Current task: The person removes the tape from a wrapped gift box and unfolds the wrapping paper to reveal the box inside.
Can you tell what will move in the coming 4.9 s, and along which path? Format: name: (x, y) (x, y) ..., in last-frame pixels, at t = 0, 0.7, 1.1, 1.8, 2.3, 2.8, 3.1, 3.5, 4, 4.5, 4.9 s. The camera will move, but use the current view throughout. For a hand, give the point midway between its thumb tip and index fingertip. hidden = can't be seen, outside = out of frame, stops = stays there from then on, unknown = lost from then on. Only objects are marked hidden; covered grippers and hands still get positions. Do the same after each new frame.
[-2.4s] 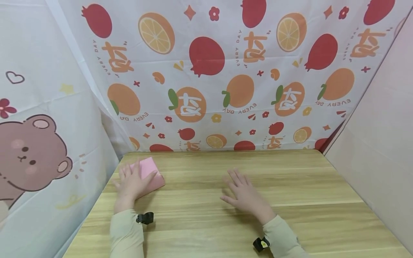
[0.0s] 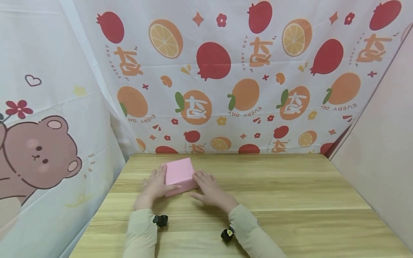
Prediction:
square gift box: (180, 176) (202, 178) (214, 181) (230, 186) (229, 185) (229, 185) (229, 185) (228, 181) (227, 176) (230, 170) (231, 171)
pink wrapping paper: (180, 176) (202, 178) (214, 181) (230, 186) (229, 185) (229, 185) (229, 185) (228, 181) (227, 176) (230, 170) (231, 171)
left hand: (161, 175) (184, 177) (196, 180) (212, 184) (203, 167) (200, 172) (204, 176) (204, 170) (204, 164) (205, 167) (206, 170)
right hand: (180, 185) (204, 189) (217, 193) (233, 198) (233, 171) (234, 173) (230, 176) (230, 172) (231, 166) (234, 167) (236, 171)

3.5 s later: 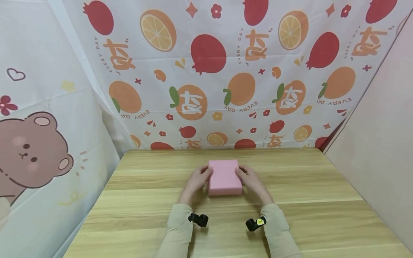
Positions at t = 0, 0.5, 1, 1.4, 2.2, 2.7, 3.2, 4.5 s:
square gift box: (225, 177) (223, 172) (226, 166) (227, 167) (228, 179) stops
pink wrapping paper: (225, 177) (223, 172) (226, 166) (227, 167) (228, 179) stops
left hand: (200, 167) (200, 160) (201, 163) (202, 166) (203, 181) (203, 176) (206, 172) unknown
right hand: (226, 168) (227, 162) (230, 163) (233, 167) (235, 184) (232, 173) (229, 172) (229, 172)

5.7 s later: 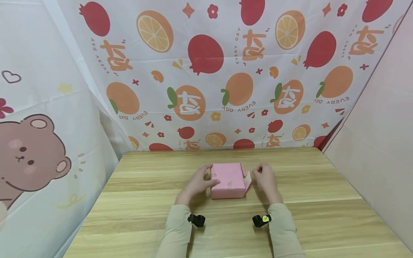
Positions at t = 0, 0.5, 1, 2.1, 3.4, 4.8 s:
left hand: (205, 172) (206, 172) (207, 174) (201, 180) (203, 172) (202, 174)
right hand: (246, 172) (246, 168) (243, 168) (226, 172) (236, 172) (234, 170)

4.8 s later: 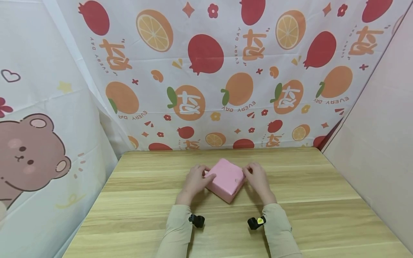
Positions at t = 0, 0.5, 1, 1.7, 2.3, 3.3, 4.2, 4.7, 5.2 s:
pink wrapping paper: (226, 180) (227, 181) (228, 181) (229, 183) (227, 180) (228, 180) (226, 179) (227, 183) (228, 191)
left hand: (202, 174) (202, 179) (203, 180) (204, 182) (202, 178) (204, 174) (207, 163) (209, 167) (210, 191)
right hand: (234, 170) (229, 168) (228, 171) (230, 176) (238, 172) (228, 168) (224, 162) (225, 167) (236, 189)

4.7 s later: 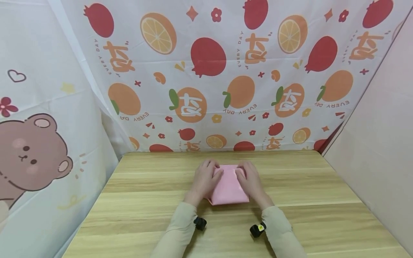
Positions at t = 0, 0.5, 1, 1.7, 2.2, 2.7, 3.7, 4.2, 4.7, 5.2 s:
pink wrapping paper: (228, 186) (230, 194) (232, 205) (233, 207) (233, 211) (233, 210) (234, 208) (232, 206) stops
left hand: (210, 170) (212, 194) (212, 230) (220, 242) (199, 222) (201, 214) (197, 176) (196, 160) (200, 168) (200, 168)
right hand: (226, 170) (239, 192) (247, 217) (225, 236) (245, 218) (241, 210) (238, 176) (233, 159) (229, 166) (230, 167)

